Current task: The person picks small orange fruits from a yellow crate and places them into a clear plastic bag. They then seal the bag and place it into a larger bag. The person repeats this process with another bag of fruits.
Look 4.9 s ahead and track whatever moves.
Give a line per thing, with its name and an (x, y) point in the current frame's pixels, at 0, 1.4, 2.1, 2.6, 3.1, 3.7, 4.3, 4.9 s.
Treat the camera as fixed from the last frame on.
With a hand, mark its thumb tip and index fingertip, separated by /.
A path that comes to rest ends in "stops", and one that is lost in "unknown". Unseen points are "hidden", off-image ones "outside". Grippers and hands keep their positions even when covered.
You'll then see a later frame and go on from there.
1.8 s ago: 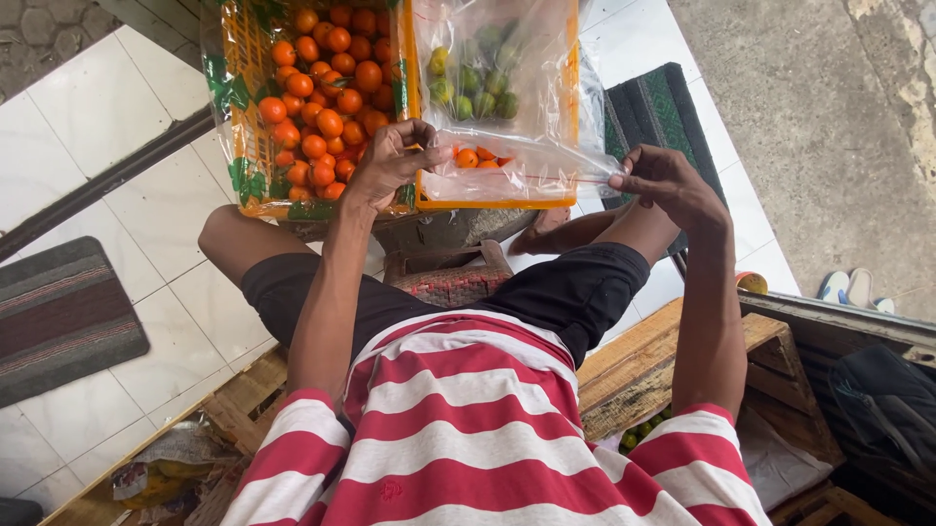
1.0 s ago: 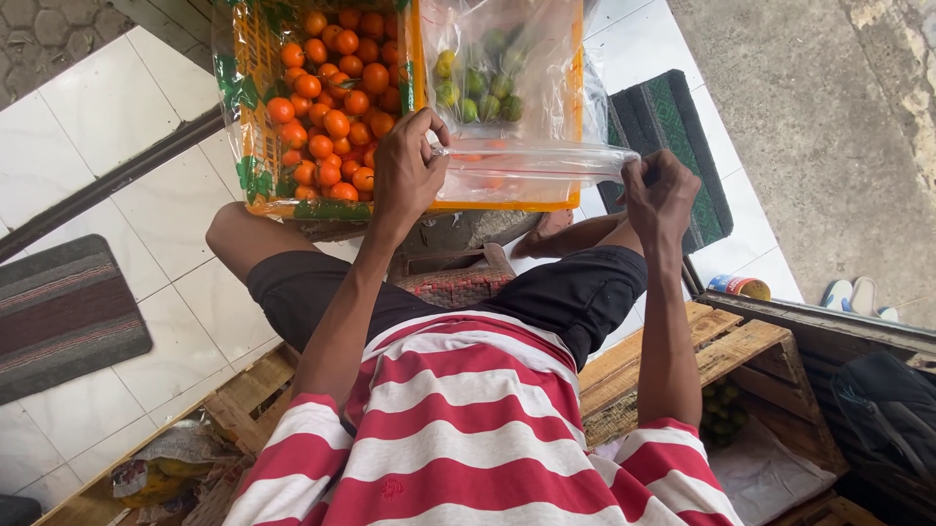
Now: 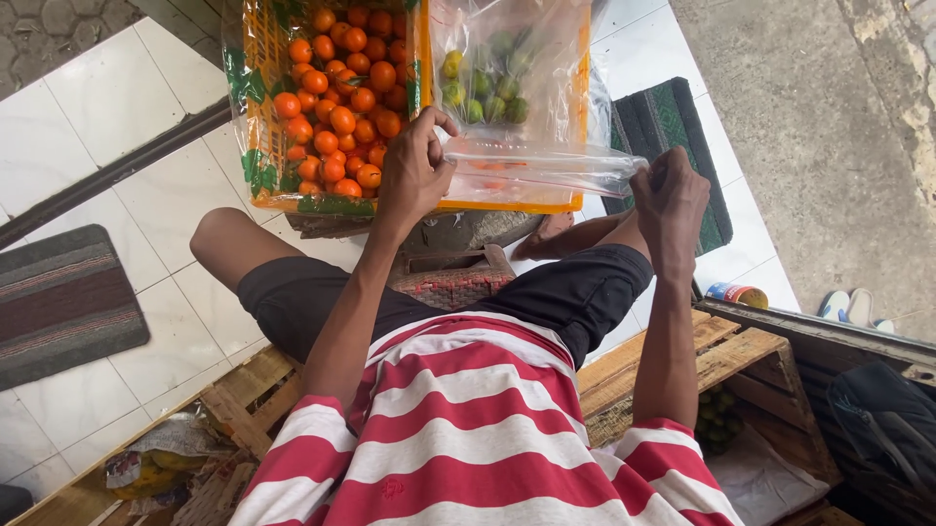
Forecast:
clear zip bag with small orange fruits: (516, 169) (513, 173) (520, 177) (527, 142) (535, 146) (536, 156) (540, 142) (533, 142)
left hand: (442, 162)/(449, 139) (438, 133)/(420, 136) (439, 133)/(431, 150) (455, 120)/(438, 118) (432, 100)/(418, 97) (433, 118)/(442, 81) (445, 98)/(447, 89) (455, 75)/(466, 85)
right hand: (645, 170)/(653, 177) (636, 163)/(652, 165) (645, 153)/(649, 164) (645, 131)/(660, 129) (686, 134)/(695, 125) (684, 155)/(673, 139) (685, 114)/(675, 117) (659, 117)/(642, 126)

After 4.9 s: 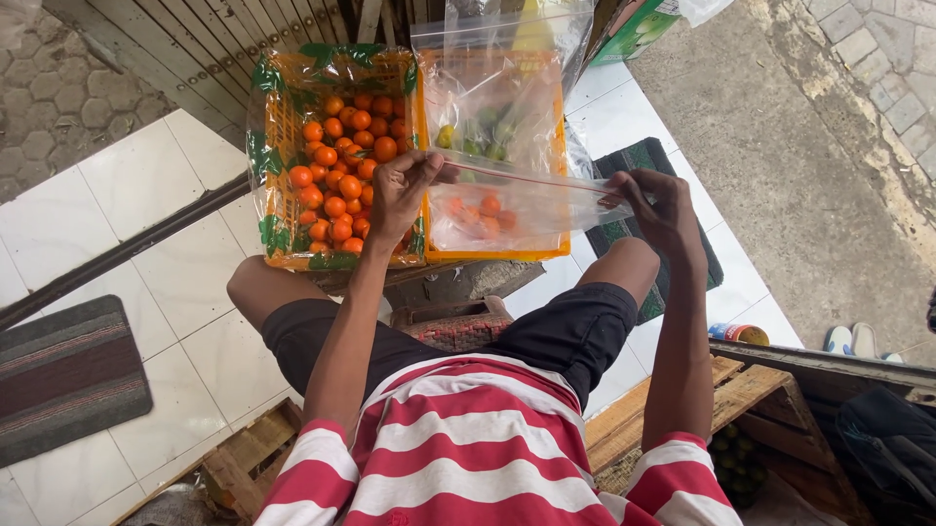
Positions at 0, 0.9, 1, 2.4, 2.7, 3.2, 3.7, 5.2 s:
clear zip bag with small orange fruits: (512, 203) (503, 221) (503, 221) (498, 223) (499, 222) (498, 219) (498, 221) (496, 205)
left hand: (444, 155)/(454, 162) (462, 177)/(468, 176) (464, 178)/(468, 175) (462, 176)/(464, 182) (466, 180)/(464, 185) (460, 176)/(463, 181) (471, 180)/(473, 188) (453, 164)/(464, 176)
right hand: (614, 178)/(603, 186) (482, 181)/(480, 176) (478, 182)/(477, 176) (472, 177)/(473, 177) (482, 183)/(480, 181) (494, 186)/(492, 184) (486, 190)/(486, 185) (517, 183)/(507, 183)

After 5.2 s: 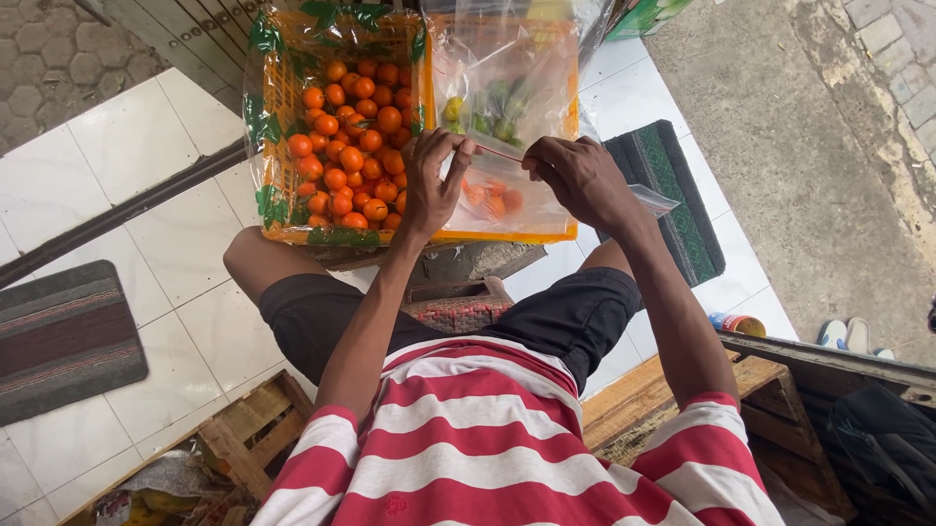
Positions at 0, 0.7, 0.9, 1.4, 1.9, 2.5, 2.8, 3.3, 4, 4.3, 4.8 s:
left hand: (469, 145)/(479, 158) (492, 153)/(484, 167) (486, 153)/(488, 162) (477, 150)/(473, 167) (480, 148)/(479, 160) (466, 151)/(476, 153) (464, 148)/(476, 151) (470, 149)/(478, 148) (504, 166)/(498, 156) (512, 167)/(499, 171) (511, 173)/(502, 177)
right hand: (535, 168)/(524, 167) (527, 165)/(515, 162) (532, 164)/(521, 164) (540, 169)/(534, 171) (538, 173)/(532, 164) (512, 169)/(512, 158) (515, 165)/(516, 157) (514, 161)/(516, 159) (523, 169)/(518, 163) (521, 171)/(519, 165) (531, 176)/(527, 171)

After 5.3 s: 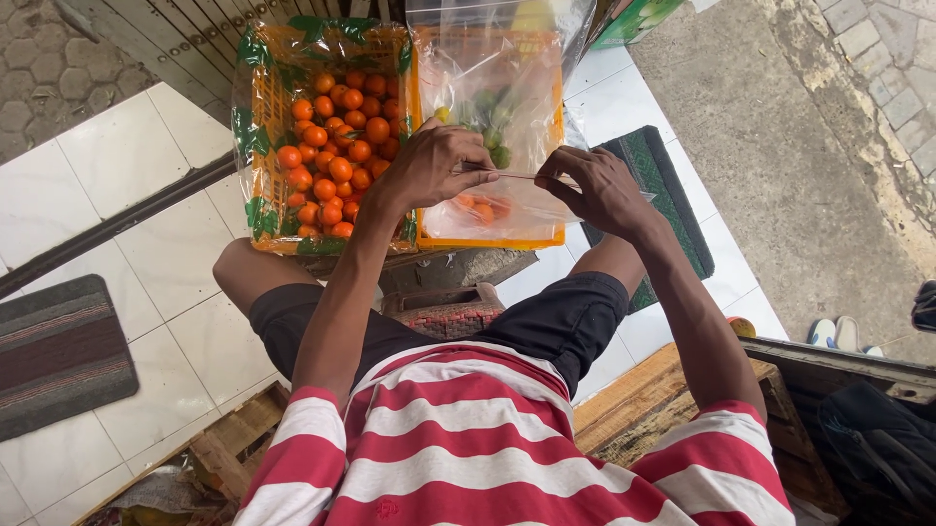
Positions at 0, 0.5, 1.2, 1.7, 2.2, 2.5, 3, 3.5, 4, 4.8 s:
left hand: (493, 175)/(482, 178) (486, 171)/(472, 173) (482, 163)/(470, 166) (474, 162)/(466, 165) (475, 162)/(465, 165) (474, 160)/(465, 164) (466, 160)/(454, 165) (463, 161)/(459, 162) (463, 161)/(459, 149) (487, 166)/(482, 158)
right hand: (544, 185)/(540, 183) (581, 185)/(578, 182) (611, 190)/(608, 186) (612, 192)/(611, 191) (612, 195)/(619, 200) (609, 194)/(612, 198) (612, 195)/(605, 194) (620, 195)/(617, 186) (628, 186)/(631, 182) (581, 201)/(594, 160)

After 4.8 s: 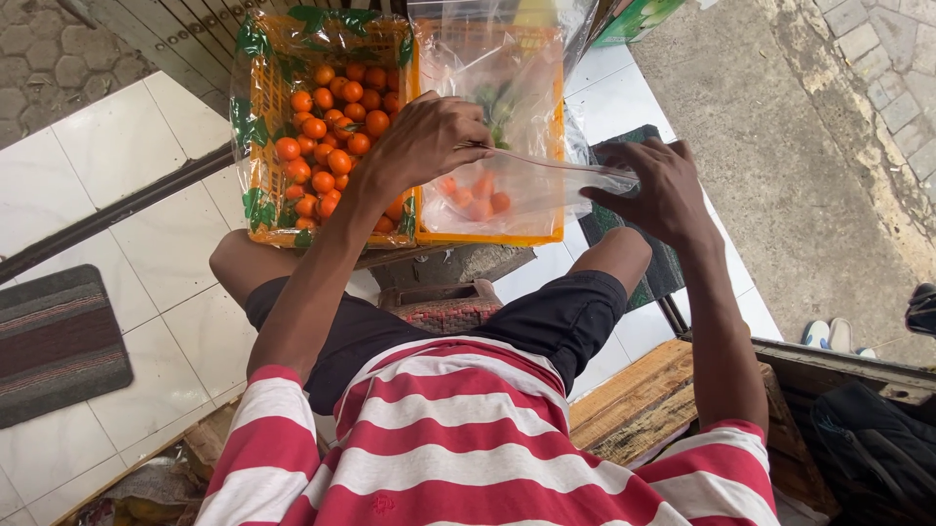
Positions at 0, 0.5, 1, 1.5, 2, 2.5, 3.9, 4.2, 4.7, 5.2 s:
clear zip bag with small orange fruits: (510, 184) (499, 170) (501, 162) (502, 166) (502, 158) (499, 144) (506, 154) (498, 163) stops
left hand: (489, 158)/(484, 149) (446, 124)/(446, 113) (448, 132)/(456, 108) (467, 139)/(470, 123) (462, 123)/(463, 109) (456, 136)/(446, 151) (452, 157)/(454, 166) (446, 165)/(447, 160) (434, 164)/(430, 161) (429, 165)/(429, 162)
right hand: (582, 194)/(596, 153) (572, 120)/(571, 124) (586, 118)/(591, 112) (591, 119)/(598, 121) (584, 102)/(586, 104) (536, 173)/(521, 170) (509, 207)/(510, 190) (490, 190)/(487, 173) (476, 205)/(487, 178) (476, 211)/(489, 173)

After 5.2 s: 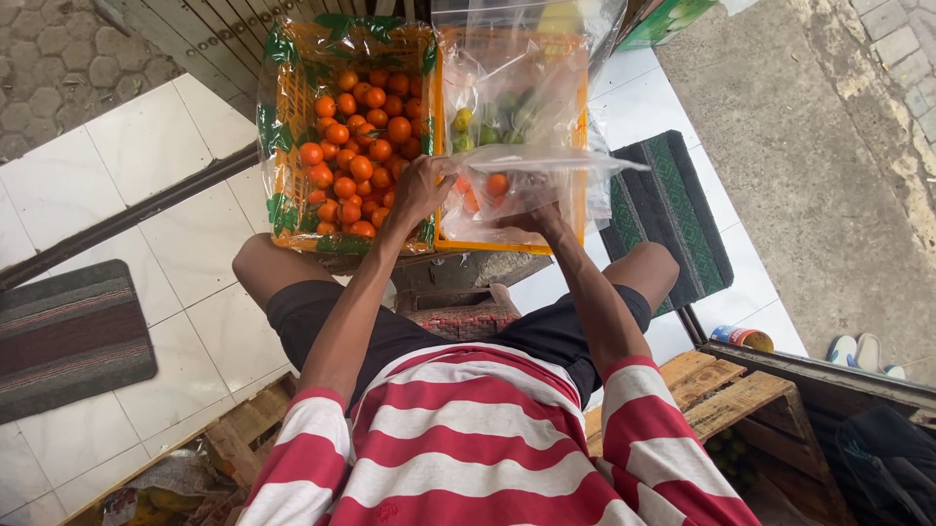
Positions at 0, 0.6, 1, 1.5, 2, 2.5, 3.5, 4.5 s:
clear zip bag with small orange fruits: (521, 178) (520, 177) (519, 178) (520, 178) (520, 173) (516, 157) (526, 149) (521, 109)
left hand: (454, 176)/(454, 172) (455, 180)/(453, 177) (459, 185)/(457, 176) (460, 185)/(462, 176) (464, 195)/(460, 176) (462, 167)/(463, 164) (462, 141)/(443, 173) (469, 128)/(467, 97)
right hand: (500, 222)/(513, 184) (498, 215)/(506, 180) (488, 212)/(494, 175) (534, 190)/(538, 154) (505, 190)/(508, 164) (501, 213)/(505, 178) (588, 157)/(587, 160) (550, 149)/(574, 125)

